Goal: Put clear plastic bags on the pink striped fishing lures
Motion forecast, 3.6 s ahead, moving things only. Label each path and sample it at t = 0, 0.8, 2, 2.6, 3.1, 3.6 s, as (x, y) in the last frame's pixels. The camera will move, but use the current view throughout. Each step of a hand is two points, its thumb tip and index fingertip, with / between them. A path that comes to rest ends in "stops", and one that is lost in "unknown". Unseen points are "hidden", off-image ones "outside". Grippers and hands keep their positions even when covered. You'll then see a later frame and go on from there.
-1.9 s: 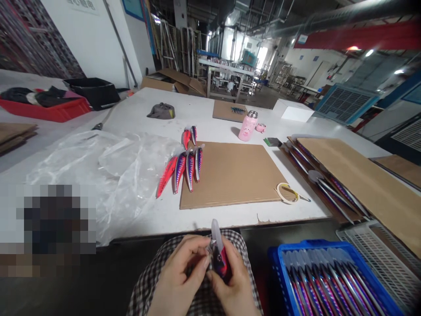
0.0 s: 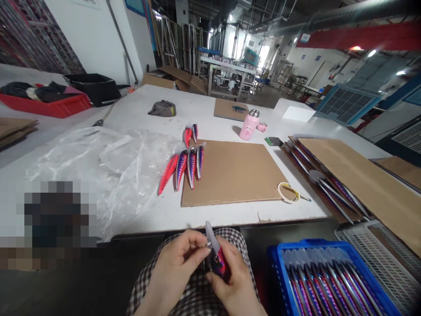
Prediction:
left hand: (205, 248)/(206, 246) (206, 252)/(210, 254) (203, 251)/(202, 256) (203, 249)/(204, 252) (204, 253)/(204, 263) (204, 252)/(202, 265)

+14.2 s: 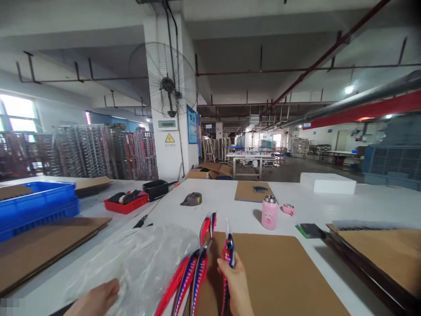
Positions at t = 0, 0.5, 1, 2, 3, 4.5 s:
pink striped fishing lure: (228, 263) (225, 276) (224, 273) (232, 258) (227, 259) (231, 260)
small clear plastic bag: hidden (122, 284) (169, 259) (226, 236) (225, 236) (232, 233)
right hand: (218, 258)/(222, 251) (222, 258)/(223, 251) (224, 255)/(224, 246) (229, 269)/(229, 246) (224, 268)/(226, 243) (226, 262)/(232, 242)

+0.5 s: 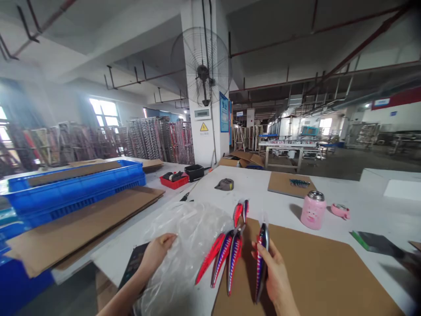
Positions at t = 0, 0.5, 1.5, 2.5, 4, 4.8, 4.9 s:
pink striped fishing lure: (261, 259) (260, 256) (270, 245) (265, 244) (269, 247) stops
small clear plastic bag: (176, 239) (211, 230) (265, 223) (264, 223) (270, 222) stops
left hand: (176, 236)/(176, 241) (209, 229)/(209, 231) (259, 223)/(260, 224) (257, 222)/(259, 225) (265, 229)/(266, 228) (262, 221)/(269, 223) (261, 221)/(268, 223)
right hand: (258, 242)/(259, 236) (261, 240)/(260, 232) (268, 255)/(266, 233) (263, 252)/(263, 229) (265, 248)/(269, 230) stops

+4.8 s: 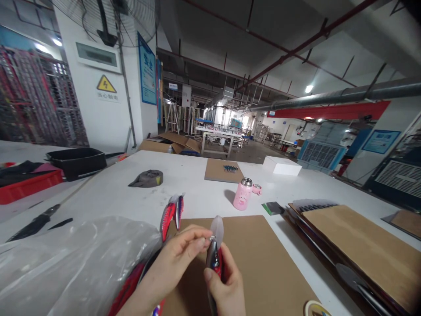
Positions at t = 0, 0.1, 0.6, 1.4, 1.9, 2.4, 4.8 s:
small clear plastic bag: (216, 232) (215, 232) (213, 235) (212, 236) (210, 237) (208, 240) hidden
left hand: (205, 240)/(213, 237) (203, 239)/(212, 237) (205, 245)/(206, 247) (205, 246)/(207, 251) (200, 244)/(203, 252) (200, 247)/(202, 249) unknown
right hand: (205, 270)/(214, 242) (205, 271)/(214, 242) (203, 277)/(211, 246) stops

